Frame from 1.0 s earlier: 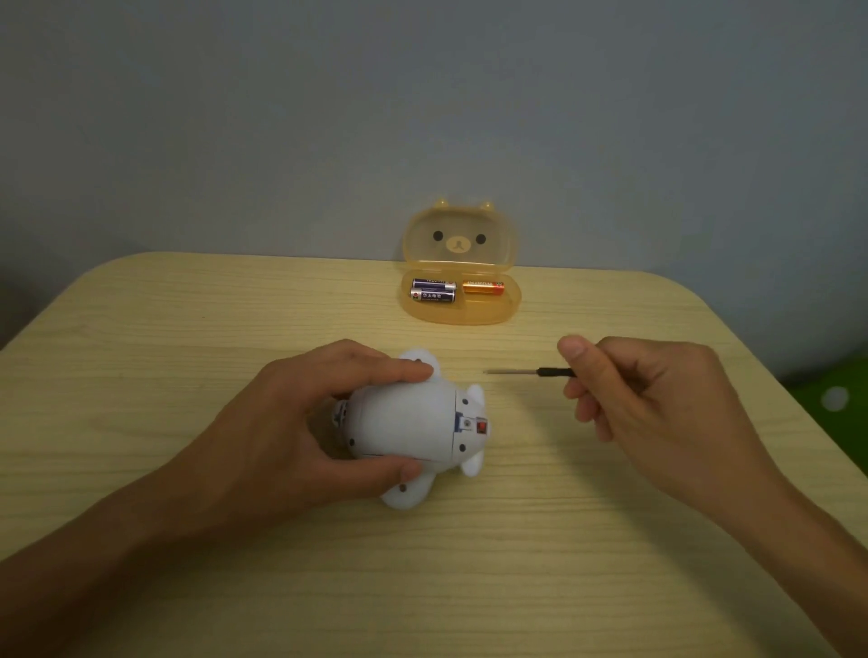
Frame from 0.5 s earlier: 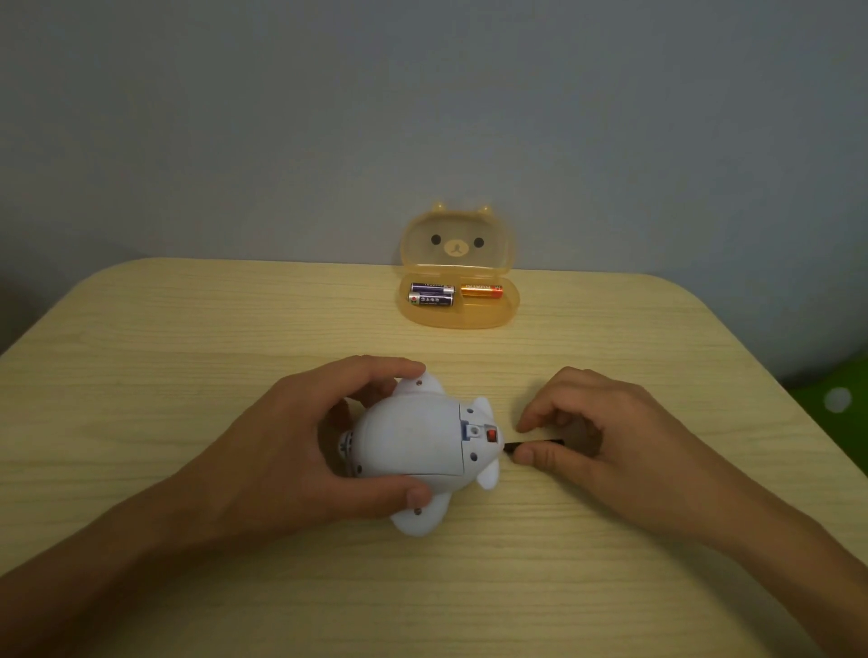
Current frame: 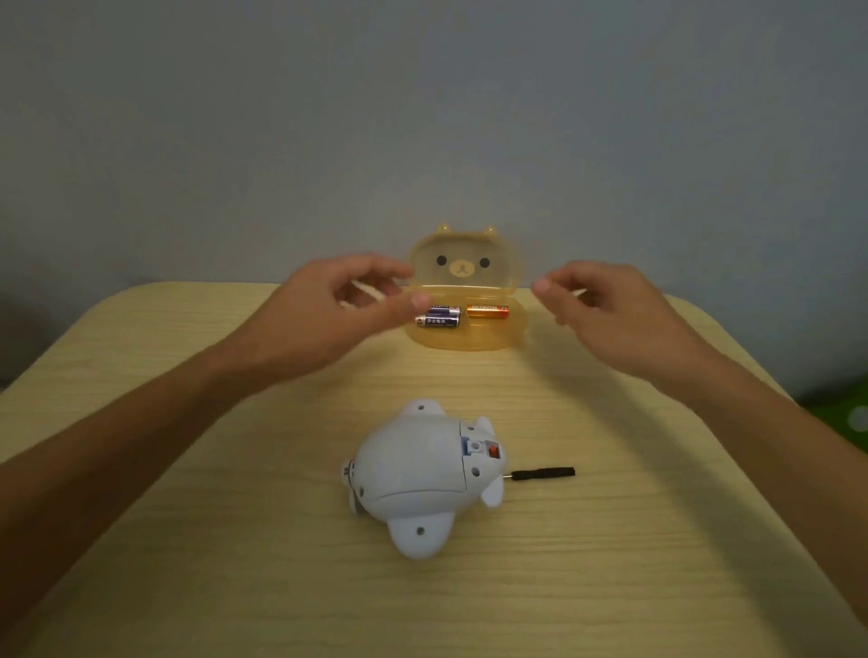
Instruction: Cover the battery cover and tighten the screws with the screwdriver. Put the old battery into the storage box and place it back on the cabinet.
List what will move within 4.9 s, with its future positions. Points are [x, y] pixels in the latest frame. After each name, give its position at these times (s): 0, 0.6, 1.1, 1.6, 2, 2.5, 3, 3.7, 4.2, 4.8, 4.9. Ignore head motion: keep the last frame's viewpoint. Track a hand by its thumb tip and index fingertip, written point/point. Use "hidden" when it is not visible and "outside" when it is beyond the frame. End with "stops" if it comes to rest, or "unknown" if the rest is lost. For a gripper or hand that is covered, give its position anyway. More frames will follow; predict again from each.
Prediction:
small black screwdriver: [529, 475] [529, 475] [529, 475] [529, 475] [519, 478] [548, 315] hidden hidden hidden hidden hidden
orange bear-face storage box with batteries: [464, 311] [469, 314] [473, 321] [473, 322] [473, 324] [458, 277] hidden hidden hidden hidden hidden
left hand: [430, 297]/[420, 271] [424, 243]/[423, 270] [448, 323]/[441, 284] [449, 326]/[443, 282] [480, 354]/[462, 273] [459, 318]/[443, 258] unknown
right hand: [535, 278]/[528, 292] [531, 248]/[513, 276] [512, 325]/[510, 294] [510, 334]/[514, 290] [512, 500]/[495, 456] [559, 315]/[559, 313] unknown

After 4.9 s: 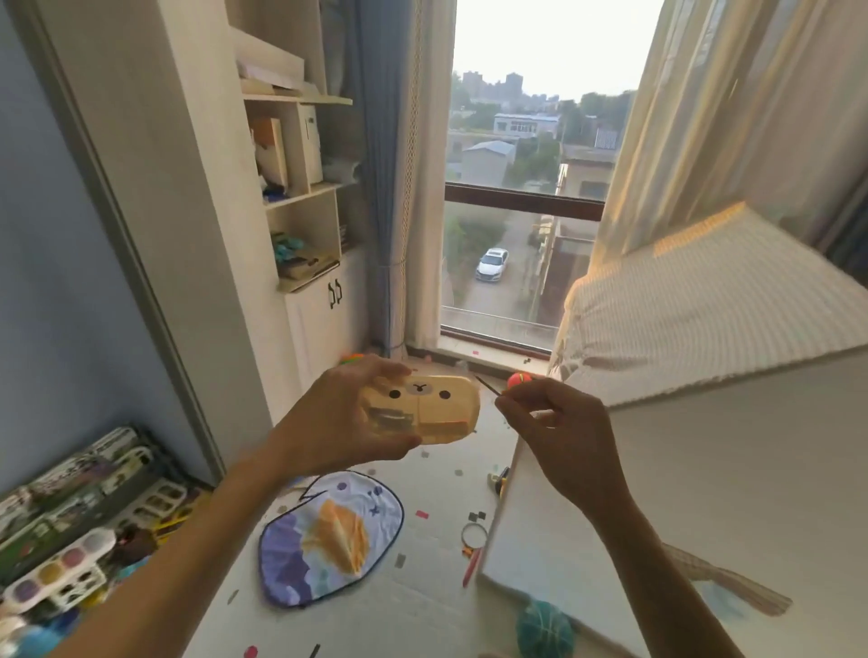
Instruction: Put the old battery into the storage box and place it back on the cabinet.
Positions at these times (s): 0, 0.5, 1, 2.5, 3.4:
small black screwdriver: [498, 393] [460, 288] [449, 217] [361, 157] hidden
orange bear-face storage box with batteries: [419, 408] [400, 294] [412, 219] [347, 169] [318, 187]
left hand: [417, 444]/[411, 370] [401, 308]/[391, 272] [415, 226]/[407, 209] [352, 173]/[339, 163] [322, 188]/[310, 184]
right hand: [504, 401]/[504, 401] [466, 294]/[466, 292] [452, 221]/[452, 219] [362, 160]/[364, 155] [332, 182]/[331, 183]

